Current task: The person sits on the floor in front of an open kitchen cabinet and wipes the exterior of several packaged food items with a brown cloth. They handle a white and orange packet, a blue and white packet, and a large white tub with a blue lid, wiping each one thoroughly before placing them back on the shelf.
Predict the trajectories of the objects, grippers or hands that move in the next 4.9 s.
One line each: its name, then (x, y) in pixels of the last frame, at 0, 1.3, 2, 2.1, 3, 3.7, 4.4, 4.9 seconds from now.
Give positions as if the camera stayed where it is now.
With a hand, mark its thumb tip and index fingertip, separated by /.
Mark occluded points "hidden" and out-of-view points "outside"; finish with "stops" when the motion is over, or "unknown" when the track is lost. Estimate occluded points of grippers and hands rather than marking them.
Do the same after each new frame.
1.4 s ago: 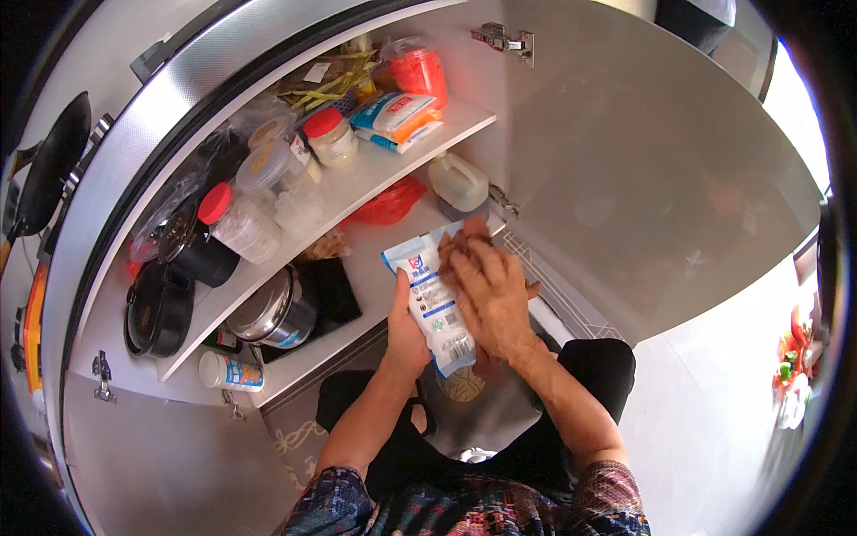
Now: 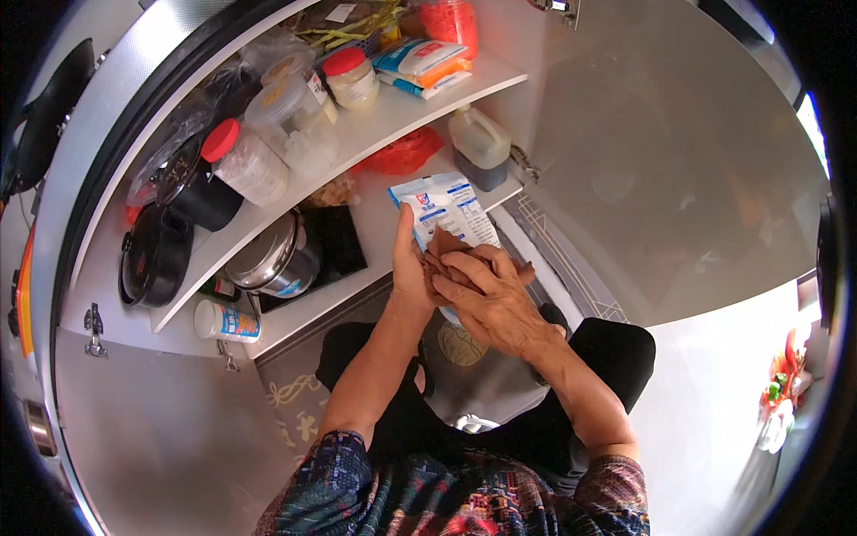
blue and white salt packet: (449, 239) (423, 232) (459, 207) (459, 208) (424, 206) (475, 253) (455, 227) (465, 249)
brown cloth: (453, 259) (509, 313) (502, 290) (510, 280) (480, 252) (517, 230) (470, 278) (490, 222)
left hand: (400, 206)/(450, 199) (380, 213)/(409, 193) (456, 217)/(460, 186) (459, 227)/(461, 189) (429, 230)/(429, 190) (482, 275)/(496, 252) (429, 231)/(475, 225) (459, 263)/(481, 247)
right hand: (462, 306)/(442, 281) (496, 276)/(495, 253) (525, 218)/(511, 211) (528, 219)/(515, 209) (474, 280)/(484, 237) (558, 203)/(563, 181) (476, 306)/(468, 254) (505, 241)/(497, 195)

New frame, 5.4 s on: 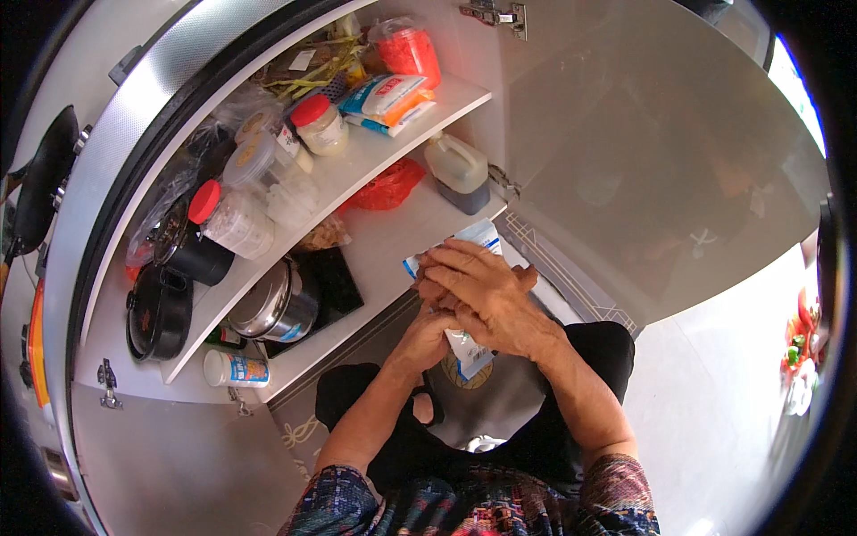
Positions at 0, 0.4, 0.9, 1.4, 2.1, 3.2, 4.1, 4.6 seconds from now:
blue and white salt packet: (462, 292) (457, 295) (458, 293) (445, 284) (455, 279) (432, 279) (440, 265) (429, 293)
brown cloth: (443, 284) (457, 275) (454, 270) (456, 267) (433, 291) (466, 264) (479, 266) (463, 300)
left hand: (462, 318)/(466, 278) (460, 316)/(465, 275) (467, 319)/(465, 272) (409, 267)/(450, 250) (386, 264)/(445, 246) (402, 262)/(429, 242) (415, 257)/(430, 252) (444, 274)/(462, 257)
right hand: (461, 303)/(435, 263) (476, 295)/(455, 251) (474, 290)/(454, 248) (470, 288)/(454, 247) (450, 303)/(427, 260) (472, 276)/(468, 243) (479, 274)/(485, 253) (460, 317)/(449, 292)

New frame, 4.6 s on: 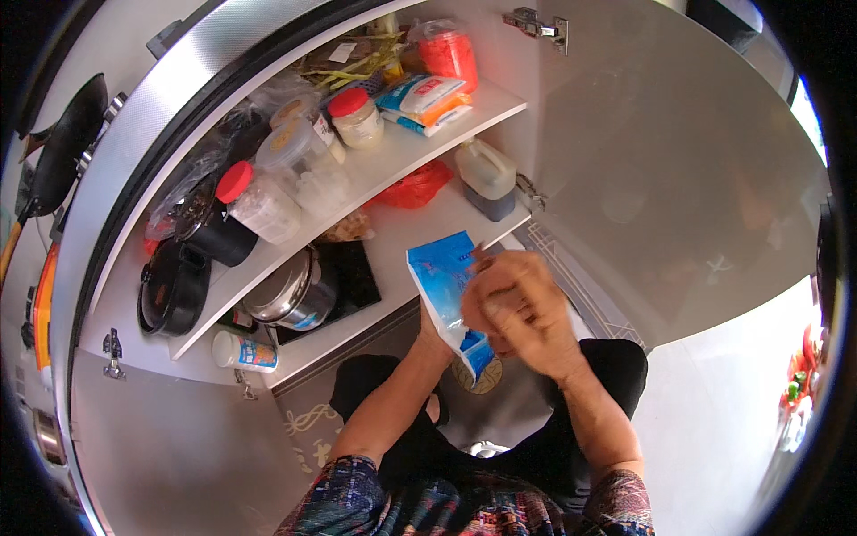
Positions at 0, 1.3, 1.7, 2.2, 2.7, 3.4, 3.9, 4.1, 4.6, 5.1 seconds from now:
blue and white salt packet: (451, 295) (458, 309) (438, 293) (447, 299) (475, 295) (495, 319) (458, 285) (466, 290) stops
brown cloth: (489, 303) (495, 263) (488, 296) (470, 300) (446, 333) (469, 282) (471, 291) (483, 282) (519, 276) (499, 282)
left hand: (468, 276)/(486, 262) (441, 261)/(481, 251) (408, 255)/(456, 240) (424, 266)/(468, 264) (405, 267)/(473, 263) (418, 272)/(488, 271) (408, 267)/(474, 255) (416, 275)/(472, 262) (430, 273)/(472, 263) (442, 271)/(477, 265)
right hand: (484, 319)/(476, 294) (497, 264)/(502, 241) (487, 299)/(496, 275) (475, 309)/(481, 278) (455, 360)/(444, 336) (480, 291)/(479, 272) (485, 312)/(485, 276) (494, 304)/(494, 267) (514, 255)/(507, 252) (508, 307)/(508, 279)

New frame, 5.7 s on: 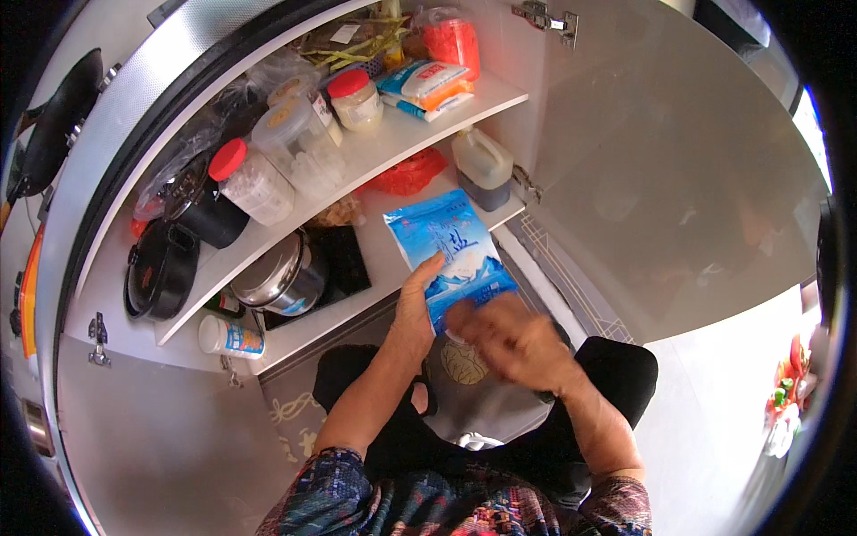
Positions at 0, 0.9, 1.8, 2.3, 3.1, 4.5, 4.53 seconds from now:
blue and white salt packet: (450, 257) (475, 276) (439, 64) (430, 69) (420, 69) stops
brown cloth: (479, 322) (515, 332) (511, 319) (504, 319) (585, 281) (496, 283) (496, 283)
left hand: (441, 253)/(459, 244) (483, 285)/(479, 266) (443, 53)/(439, 54) (432, 55)/(424, 56) (470, 190)/(437, 161) (460, 296)/(459, 299) (459, 295)/(460, 300)
right hand: (481, 346)/(473, 323) (506, 303)/(504, 298) (493, 303)/(490, 292) (488, 306)/(486, 295) (597, 244)/(582, 247) (480, 288)/(493, 270) (477, 290)/(493, 269)

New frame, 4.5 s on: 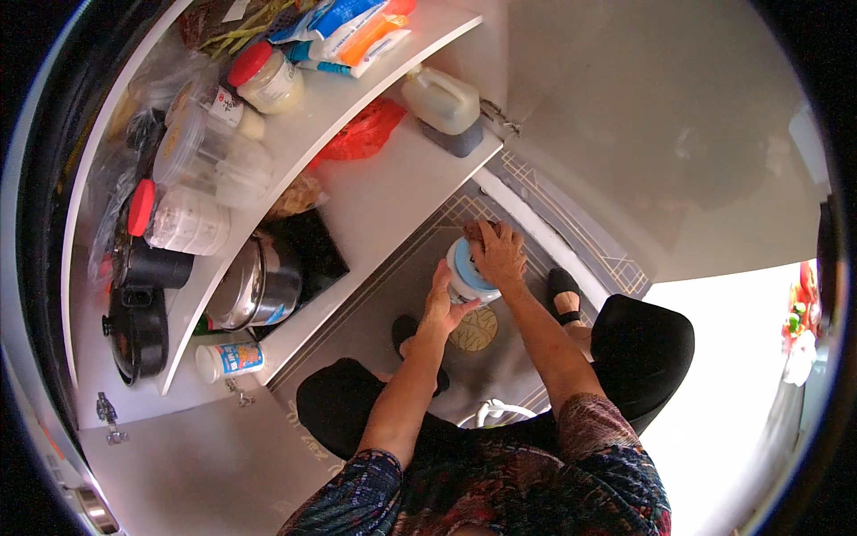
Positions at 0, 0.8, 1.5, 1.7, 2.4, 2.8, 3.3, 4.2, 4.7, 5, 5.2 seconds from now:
brown cloth: (485, 239) (507, 232) (535, 346) (542, 421) (450, 441) (505, 458) (449, 487) (432, 467) (387, 412) (374, 367) (450, 401)
large white tub with blue lid: (474, 272) (485, 269) (481, 339) (478, 384) (445, 409) (463, 430) (465, 396) (374, 399) (381, 426) (390, 438) (383, 423)
left hand: (445, 263)/(448, 263) (438, 270)/(444, 283) (371, 300)/(441, 262) (361, 342)/(395, 293) (475, 479)/(366, 359) (451, 502)/(394, 404) (474, 469)/(362, 375) (409, 474)/(284, 403) (408, 513)/(293, 422) (412, 513)/(306, 437) (387, 499)/(302, 421)
right hand: (465, 252)/(479, 223) (482, 270)/(501, 220) (521, 432)/(503, 347) (512, 485)/(508, 436) (451, 499)/(412, 479) (401, 512)/(365, 505) (459, 519)/(426, 509) (439, 482)/(430, 479) (385, 412)/(348, 370) (383, 364)/(369, 338) (458, 419)/(454, 400)

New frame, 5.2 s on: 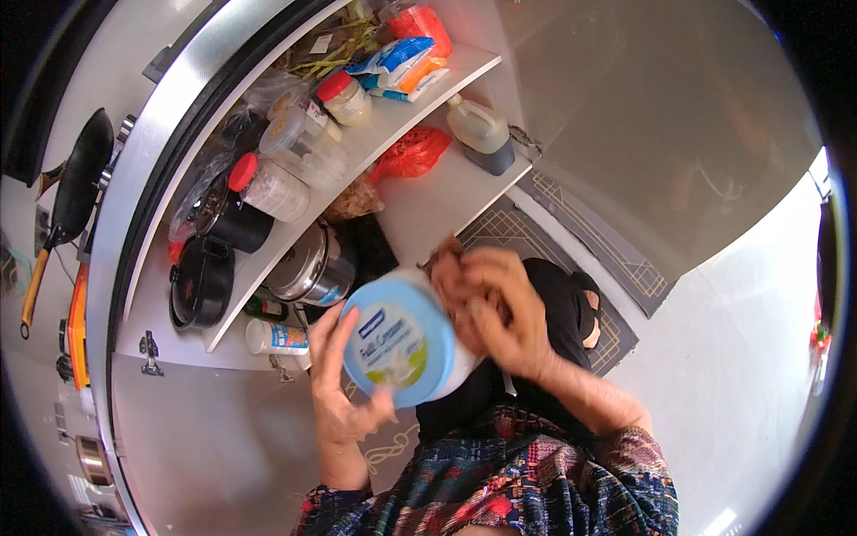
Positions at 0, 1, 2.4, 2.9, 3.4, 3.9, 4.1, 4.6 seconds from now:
brown cloth: (459, 288) (409, 290) (468, 299) (427, 357) (483, 307) (442, 366) (426, 357) (433, 311)
large white tub with blue lid: (410, 336) (400, 351) (439, 379) (436, 395) (424, 375) (414, 385) (446, 405) (439, 394)
left hand: (401, 385)/(347, 310) (417, 397)/(343, 315) (444, 465)/(432, 416) (442, 457)/(431, 414) (448, 448)/(374, 359) (444, 444)/(378, 385) (445, 463)/(417, 414) (441, 462)/(396, 391)
right hand: (467, 311)/(462, 283) (426, 302)/(413, 271) (480, 302)/(471, 281) (460, 396)/(445, 356) (490, 324)/(487, 294) (475, 393)/(450, 378) (434, 358)/(412, 350) (444, 312)/(426, 298)

